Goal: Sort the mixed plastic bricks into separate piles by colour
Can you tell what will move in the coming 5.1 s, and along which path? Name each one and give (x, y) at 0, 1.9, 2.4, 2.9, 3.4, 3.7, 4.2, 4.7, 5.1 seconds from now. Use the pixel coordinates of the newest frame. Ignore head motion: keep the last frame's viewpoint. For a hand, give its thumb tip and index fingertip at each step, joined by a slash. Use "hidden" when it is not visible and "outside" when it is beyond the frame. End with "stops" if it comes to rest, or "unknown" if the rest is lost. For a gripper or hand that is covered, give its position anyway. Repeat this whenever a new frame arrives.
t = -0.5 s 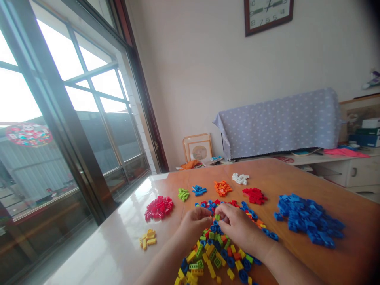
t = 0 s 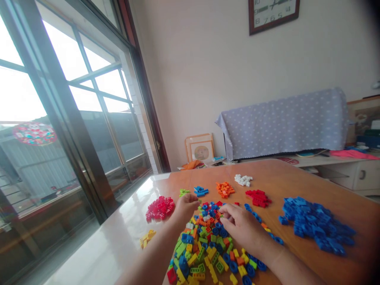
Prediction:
right hand: (226, 220)/(220, 217) (229, 213)/(226, 219) (229, 212)/(226, 218) (236, 208)/(230, 209) (257, 199)/(252, 198) (260, 201)/(257, 204) (253, 211)/(249, 209) (255, 208)/(252, 209) (253, 225)/(253, 225)

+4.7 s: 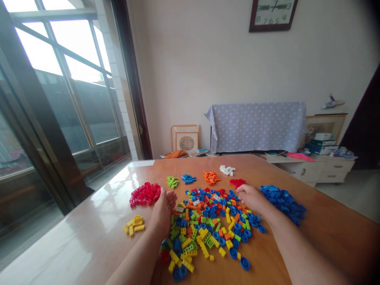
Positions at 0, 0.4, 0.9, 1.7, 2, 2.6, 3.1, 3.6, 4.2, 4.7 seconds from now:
right hand: (240, 194)/(236, 194) (237, 207)/(237, 208) (235, 209)/(236, 209) (251, 182)/(247, 181) unknown

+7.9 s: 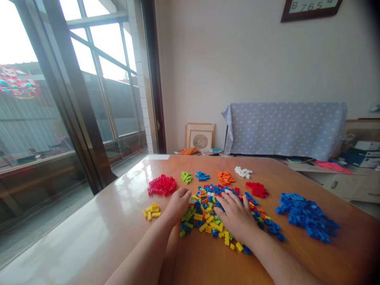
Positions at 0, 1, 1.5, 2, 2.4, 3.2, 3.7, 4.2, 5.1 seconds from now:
white brick: hidden (195, 198) (198, 200) (203, 202) (210, 205) (222, 189) (248, 174) (246, 171) hidden
left hand: (192, 192)/(193, 196) (190, 202)/(190, 202) (193, 201)/(193, 200) (200, 206)/(200, 202) (204, 210)/(207, 206) (194, 198)/(197, 196) (191, 193)/(192, 194) (192, 193)/(192, 196) (188, 192)/(189, 193)
right hand: (217, 208)/(216, 197) (213, 213)/(210, 205) (211, 223)/(208, 206) (214, 214)/(210, 203) (215, 211)/(212, 201) (225, 192)/(224, 192) (250, 179)/(251, 180) (248, 170)/(246, 169) (252, 174)/(250, 171)

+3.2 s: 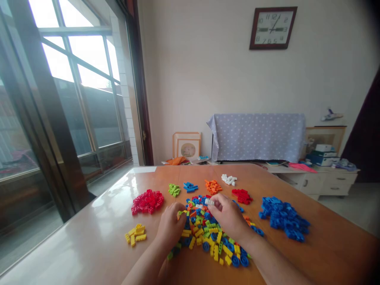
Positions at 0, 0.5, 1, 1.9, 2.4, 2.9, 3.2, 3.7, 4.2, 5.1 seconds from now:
white brick: (209, 202) (233, 183) (232, 179) hidden hidden hidden hidden hidden hidden hidden
left hand: (182, 214)/(185, 211) (179, 209)/(180, 210) (180, 209)/(180, 212) (175, 208)/(177, 209) (175, 205)/(175, 207) (174, 206)/(175, 208) (173, 206)/(175, 207) (176, 209)/(178, 209) (181, 205)/(183, 203) (170, 228)/(175, 222)
right hand: (212, 205)/(211, 204) (235, 187)/(236, 187) (233, 178)/(232, 177) (236, 182)/(235, 179) unknown

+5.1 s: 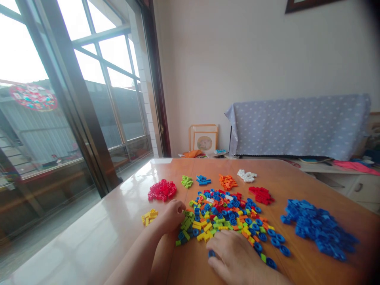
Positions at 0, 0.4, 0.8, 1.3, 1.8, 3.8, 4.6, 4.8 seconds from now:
thin lime green brick: hidden hidden (184, 207) (187, 191) hidden hidden hidden hidden
left hand: (179, 216)/(185, 211) (180, 217)/(183, 211) (181, 209)/(183, 205) (186, 194)/(184, 193) (184, 181)/(183, 180) unknown
right hand: (214, 258)/(213, 260) (219, 249)/(213, 249) (219, 243)/(217, 245) (222, 235)/(220, 240) (222, 233)/(220, 236) (263, 196)/(256, 191) (268, 192)/(262, 183) (285, 188)/(279, 181)

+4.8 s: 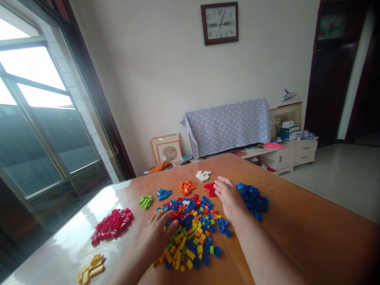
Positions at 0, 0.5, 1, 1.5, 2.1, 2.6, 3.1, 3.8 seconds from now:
left hand: (176, 221)/(175, 212) (185, 254)/(181, 220) (177, 245)/(172, 217) (174, 241)/(169, 215) (176, 244)/(172, 217) stops
right hand: (218, 182)/(216, 176) (199, 200)/(198, 195) (179, 235)/(176, 223) (183, 228)/(178, 226) (223, 185)/(223, 184) (207, 191)/(207, 189) (214, 190)/(215, 187) (210, 200)/(210, 195)

